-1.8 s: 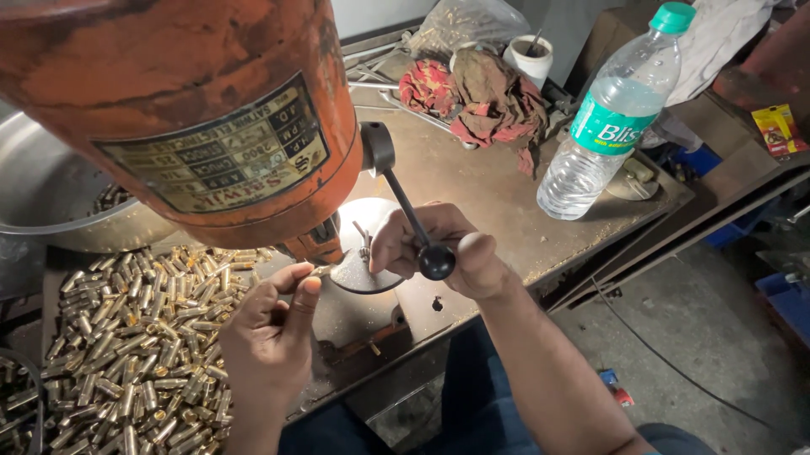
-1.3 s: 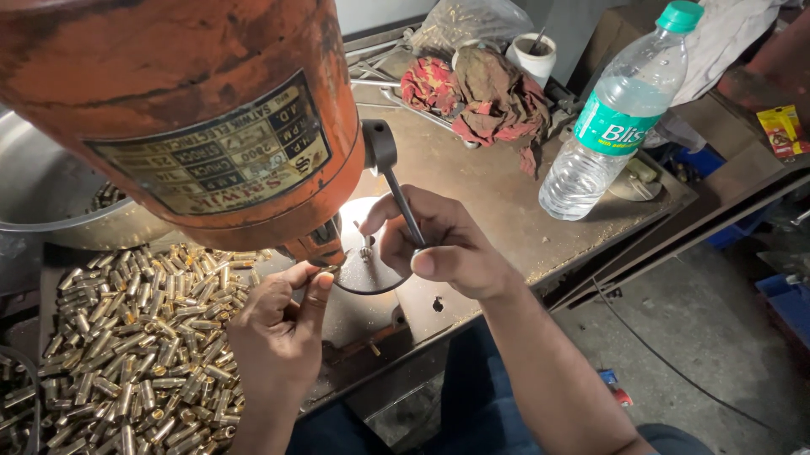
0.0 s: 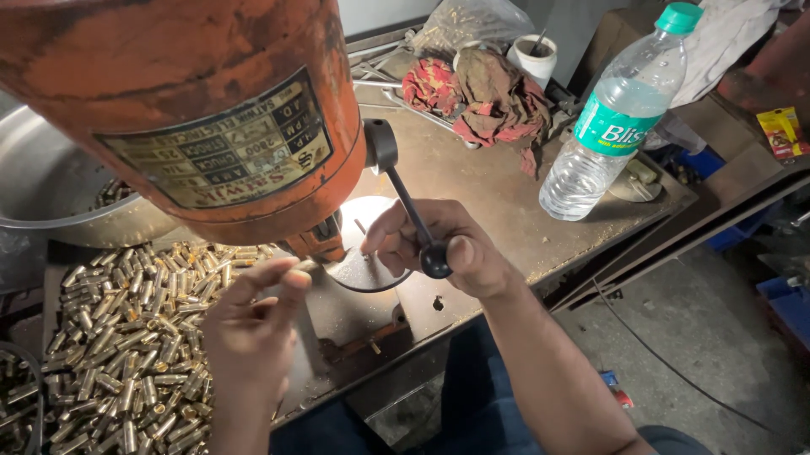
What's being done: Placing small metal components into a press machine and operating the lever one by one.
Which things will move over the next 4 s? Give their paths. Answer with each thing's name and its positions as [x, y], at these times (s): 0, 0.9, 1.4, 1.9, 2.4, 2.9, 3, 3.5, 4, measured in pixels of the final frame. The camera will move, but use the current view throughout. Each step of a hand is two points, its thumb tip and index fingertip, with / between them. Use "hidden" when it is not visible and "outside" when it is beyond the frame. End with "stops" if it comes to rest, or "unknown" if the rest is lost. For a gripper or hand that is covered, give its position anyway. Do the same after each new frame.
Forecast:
small brass pin: hidden hidden hidden [309, 271] [328, 267] [326, 269] [327, 268] [323, 269] hidden
left hand: [307, 282]/[295, 266] [263, 287]/[265, 270] [264, 269]/[265, 270] [302, 282]/[300, 267] [327, 271]/[313, 261] [327, 274]/[314, 265] [327, 274]/[313, 266] [322, 276]/[314, 261] [261, 283]/[260, 269]
right hand: [472, 254]/[375, 250] [465, 252]/[374, 247] [465, 248]/[376, 246] [468, 250]/[379, 250] [442, 256]/[373, 231] [412, 255]/[371, 222] [412, 255]/[371, 221] [472, 249]/[380, 248] [467, 249]/[375, 247]

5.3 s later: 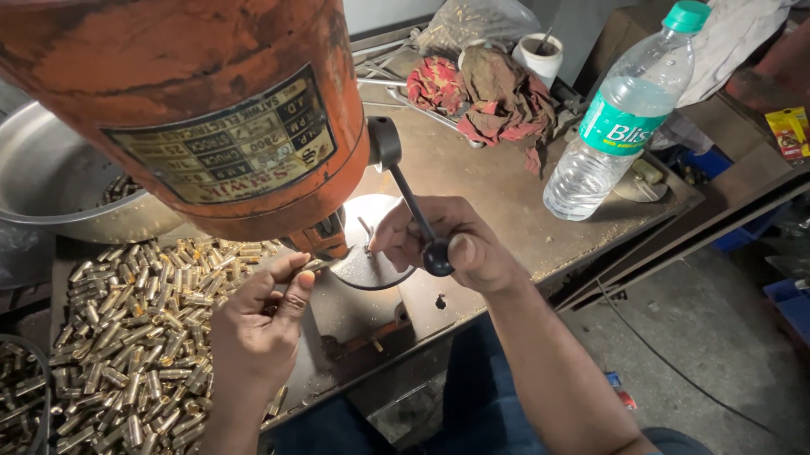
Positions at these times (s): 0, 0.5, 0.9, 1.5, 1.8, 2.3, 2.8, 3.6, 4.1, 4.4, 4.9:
small brass pin: [311, 265] [328, 265] [331, 268] [331, 269] [325, 272] hidden hidden hidden hidden hidden hidden
left hand: [309, 278]/[300, 258] [328, 275]/[318, 263] [330, 275]/[322, 261] [333, 277]/[322, 263] [328, 276]/[319, 260] [253, 255]/[264, 255] [276, 274]/[286, 260] [329, 276]/[318, 263] stops
right hand: [472, 254]/[383, 246] [474, 252]/[384, 244] [421, 263]/[377, 232] [409, 255]/[374, 225] [476, 251]/[375, 238] [473, 255]/[377, 240] [481, 252]/[380, 244] [472, 271]/[373, 227] [420, 269]/[372, 211] [420, 267]/[373, 213] [470, 267]/[369, 218]

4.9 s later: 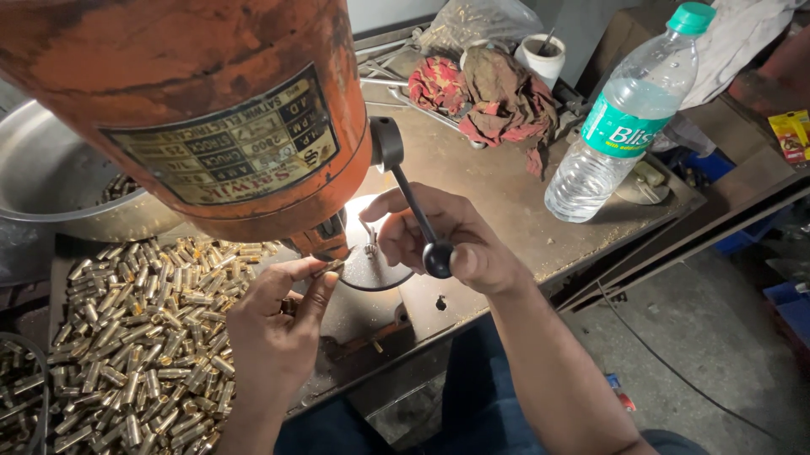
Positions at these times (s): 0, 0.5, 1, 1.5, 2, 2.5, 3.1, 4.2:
left hand: [330, 276]/[321, 263] [325, 281]/[313, 266] [231, 265]/[238, 261] [262, 302]/[264, 297] [274, 294]/[268, 280] [320, 271]/[308, 253] [330, 272]/[318, 259] [332, 270]/[320, 259]
right hand: [473, 264]/[372, 216] [483, 267]/[369, 221] [479, 269]/[367, 236] [477, 264]/[369, 235] [481, 263]/[370, 234] [485, 262]/[371, 236] [434, 266]/[371, 220] [475, 265]/[370, 226]

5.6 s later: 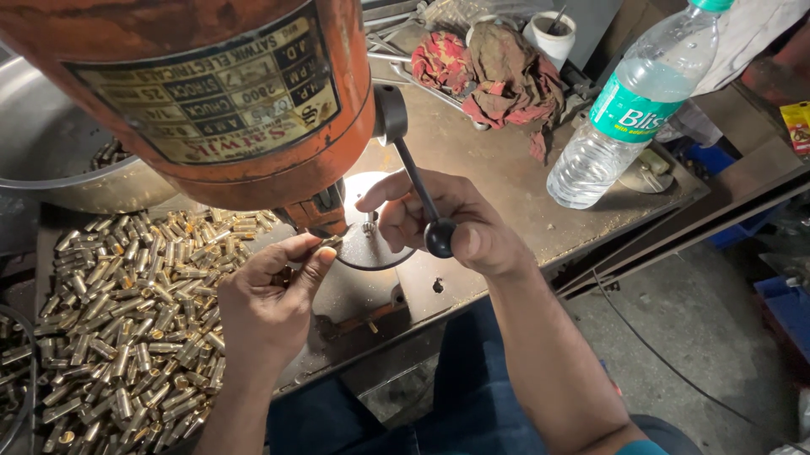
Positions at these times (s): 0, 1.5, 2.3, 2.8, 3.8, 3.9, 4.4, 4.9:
right hand: [479, 247]/[369, 206] [484, 246]/[368, 208] [463, 243]/[371, 203] [427, 245]/[371, 198] [461, 246]/[380, 205] [438, 245]/[376, 198] [428, 241]/[375, 182] [422, 239]/[378, 188]

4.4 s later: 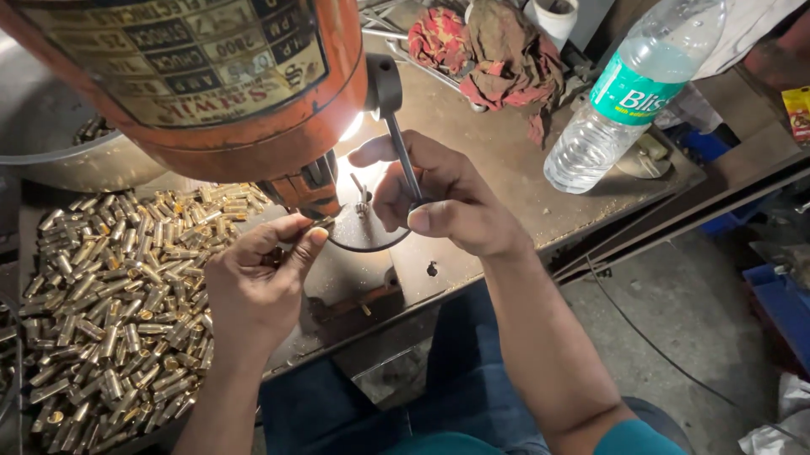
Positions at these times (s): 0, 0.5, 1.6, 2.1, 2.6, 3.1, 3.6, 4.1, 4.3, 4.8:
black press lever with ball knob: [404, 158] [402, 152] [399, 176] [392, 183] [394, 184] [401, 174] [405, 171] [409, 167] [414, 164] [400, 172]
handful of brass pins: hidden hidden [199, 318] [215, 319] [208, 317] [58, 119] hidden hidden hidden hidden
small brass pin: hidden hidden hidden hidden hidden hidden hidden [283, 246] [298, 231] [310, 234]
left hand: [320, 232]/[307, 223] [320, 234]/[309, 223] [171, 279]/[185, 268] [191, 276]/[200, 253] [170, 267]/[193, 265] outside [231, 243]/[221, 231] [272, 236]/[277, 232] [294, 244]/[287, 226] [309, 243]/[295, 229]
right hand: [418, 222]/[364, 159] [412, 220]/[367, 166] [462, 240]/[348, 194] [454, 251]/[343, 203] [454, 248]/[344, 204] [459, 236]/[353, 198] [466, 230]/[358, 198] [476, 231]/[361, 203] [489, 225]/[378, 186] [467, 232]/[391, 187]

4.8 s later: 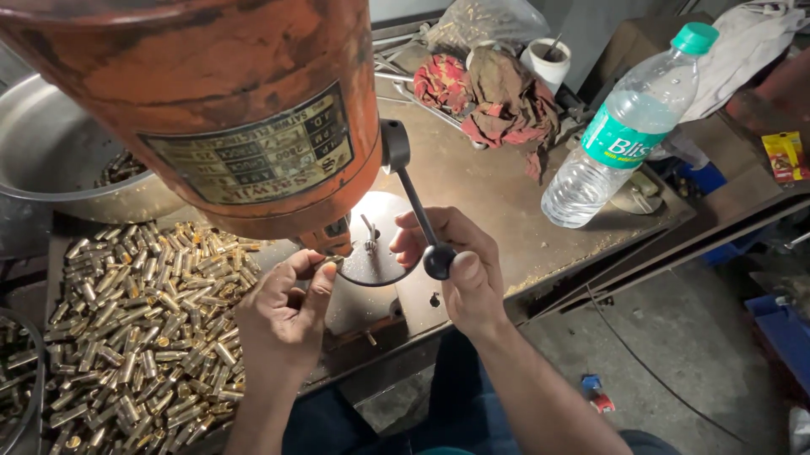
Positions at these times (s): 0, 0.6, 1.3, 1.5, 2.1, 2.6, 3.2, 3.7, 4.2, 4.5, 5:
left hand: [331, 269]/[318, 256] [330, 267]/[318, 258] [330, 268]/[320, 257] [328, 274]/[318, 259] [212, 297]/[217, 296] [271, 292]/[267, 285] [324, 271]/[312, 258] [332, 266]/[320, 256] [332, 266]/[317, 257] [331, 267]/[320, 256] [203, 284]/[215, 288]
right hand: [475, 263]/[407, 220] [431, 252]/[409, 222] [479, 277]/[404, 219] [485, 280]/[400, 220] [474, 283]/[395, 224] [473, 275]/[397, 223] [481, 278]/[397, 223] [433, 261]/[404, 218] [422, 255]/[401, 228] [454, 267]/[396, 232] [468, 272]/[393, 228]

